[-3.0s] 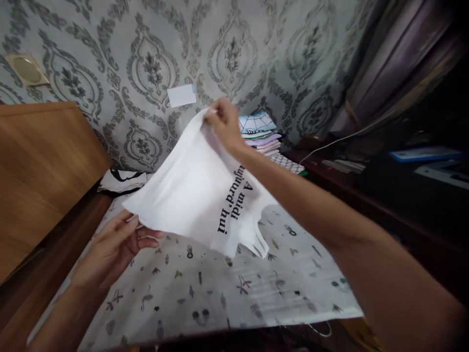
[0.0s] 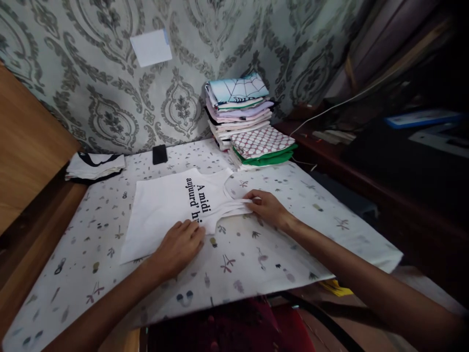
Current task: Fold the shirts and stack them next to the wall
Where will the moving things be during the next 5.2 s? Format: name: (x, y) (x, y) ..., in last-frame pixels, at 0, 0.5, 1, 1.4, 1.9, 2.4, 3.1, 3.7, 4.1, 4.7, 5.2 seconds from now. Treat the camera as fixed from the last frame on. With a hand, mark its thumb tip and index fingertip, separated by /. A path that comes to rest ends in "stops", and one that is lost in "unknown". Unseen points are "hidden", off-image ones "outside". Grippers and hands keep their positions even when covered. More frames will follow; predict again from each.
white tank top with French text: (178, 208) (180, 207) (180, 217) (182, 214) (187, 217) (162, 220) (164, 208) (165, 208) (163, 208) (157, 208) (164, 217)
left hand: (198, 239)/(201, 237) (205, 239)/(205, 244) (198, 194)/(201, 193) (193, 175)/(197, 173) (228, 171)/(231, 169) (167, 172)/(166, 168) (153, 184)/(154, 182) (154, 187)/(157, 182) (147, 184)/(148, 183) (143, 189)/(146, 182) (159, 197)/(156, 186)
right hand: (246, 204)/(244, 202) (245, 203)/(251, 208) (241, 198)/(241, 199) (249, 206)/(253, 205) (253, 207)/(255, 209) (178, 206)/(181, 206) (148, 231)/(146, 234) (158, 236)/(152, 228) (153, 219)/(150, 222) (147, 220)/(142, 216) (167, 196)/(166, 187)

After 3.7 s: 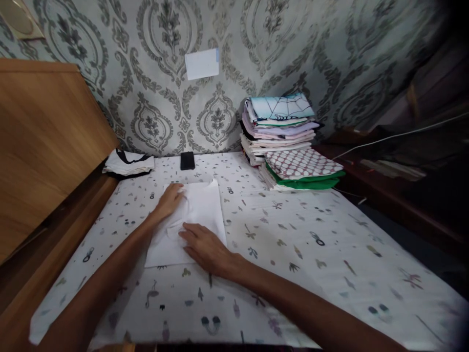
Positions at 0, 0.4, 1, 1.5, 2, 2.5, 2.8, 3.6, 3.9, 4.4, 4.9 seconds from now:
white tank top with French text: (192, 217) (189, 216) (184, 215) (188, 225) (186, 222) (186, 218) (187, 202) (187, 195) (189, 196) (188, 197) (196, 192)
left hand: (182, 192)/(185, 188) (174, 189)/(176, 187) (172, 193)/(175, 186) (186, 204)/(183, 192) (165, 260)/(174, 245) (153, 243)/(165, 239) (163, 201)/(161, 202) (165, 186)/(162, 183) (166, 187)/(165, 182) (166, 189)/(167, 187) (164, 205)/(169, 204)
right hand: (185, 247)/(179, 236) (181, 226)/(177, 229) (177, 227)/(171, 222) (194, 204)/(193, 194) (219, 268)/(215, 254) (219, 245)/(213, 248) (213, 197)/(216, 205) (215, 184)/(212, 174) (214, 184)/(211, 177) (208, 183)/(210, 181) (233, 198)/(227, 196)

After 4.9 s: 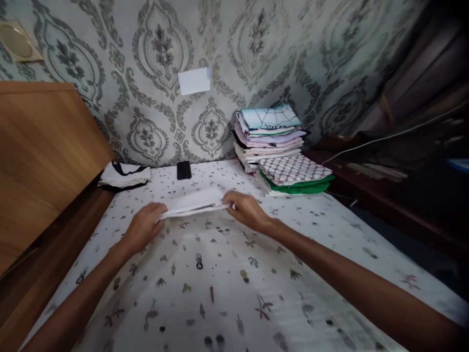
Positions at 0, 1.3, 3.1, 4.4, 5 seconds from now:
white tank top with French text: (194, 202) (198, 225) (264, 194) hidden (297, 168)
left hand: (162, 217)/(167, 216) (226, 235)/(221, 226) (246, 180)/(232, 174) (167, 176)/(170, 175) (129, 178)/(132, 180)
right hand: (230, 206)/(225, 206) (234, 207)/(224, 202) (297, 178)/(299, 176) unknown

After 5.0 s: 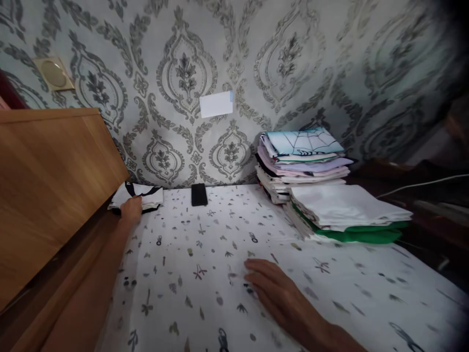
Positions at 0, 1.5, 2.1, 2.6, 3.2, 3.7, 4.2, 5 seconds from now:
white T-shirt with black ENUS print: (138, 196) outside (228, 336) outside (202, 339) (204, 320) outside outside
left hand: (138, 203)/(141, 204) (131, 296)/(145, 288) outside unknown
right hand: (262, 285)/(247, 277) outside (232, 332)/(232, 311) outside (246, 305)/(238, 308) (245, 336)/(246, 324) outside (264, 294)/(265, 267)

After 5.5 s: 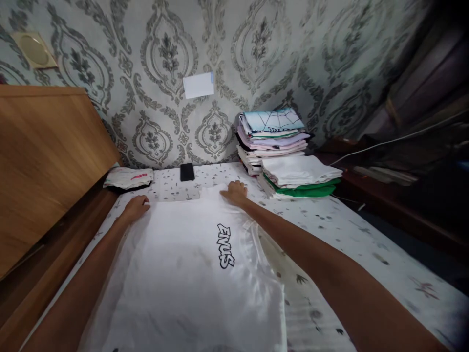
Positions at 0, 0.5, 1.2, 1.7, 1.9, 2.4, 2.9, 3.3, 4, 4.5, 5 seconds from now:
white T-shirt with black ENUS print: (189, 269) (189, 250) (192, 259) (192, 260) (189, 259) (191, 255) (193, 264) (191, 263) (190, 272) (194, 266) (193, 235)
left hand: (148, 205)/(148, 204) (144, 188)/(145, 186) (149, 203)/(144, 199) (144, 212)/(140, 213) (147, 201)/(143, 204) (150, 195)/(150, 194) (180, 212)/(178, 199) (167, 230)/(167, 216) (179, 346)/(197, 309) (110, 311)/(131, 300) (136, 236)/(133, 235)
right hand: (223, 190)/(229, 187) (230, 166)/(228, 165) (234, 196)/(238, 189) (247, 205)/(245, 199) (235, 194)/(238, 190) (225, 175)/(226, 174) (213, 206)/(211, 194) (242, 212)/(241, 203) outside/(243, 345) outside (243, 225)/(246, 237)

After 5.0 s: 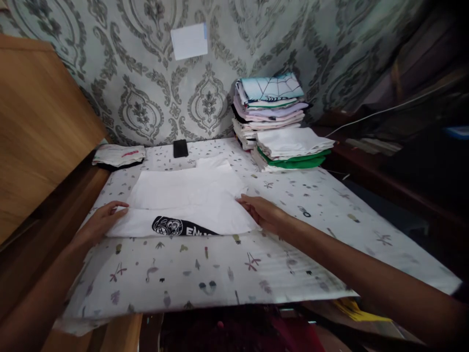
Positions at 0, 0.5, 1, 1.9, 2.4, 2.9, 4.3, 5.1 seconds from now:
right hand: (235, 193)/(237, 203) (238, 206)/(245, 214) (230, 187)/(230, 185) (243, 194)/(249, 207) (250, 219)/(250, 221) (252, 223)/(256, 222) (213, 220)/(209, 204) (216, 151)/(219, 149)

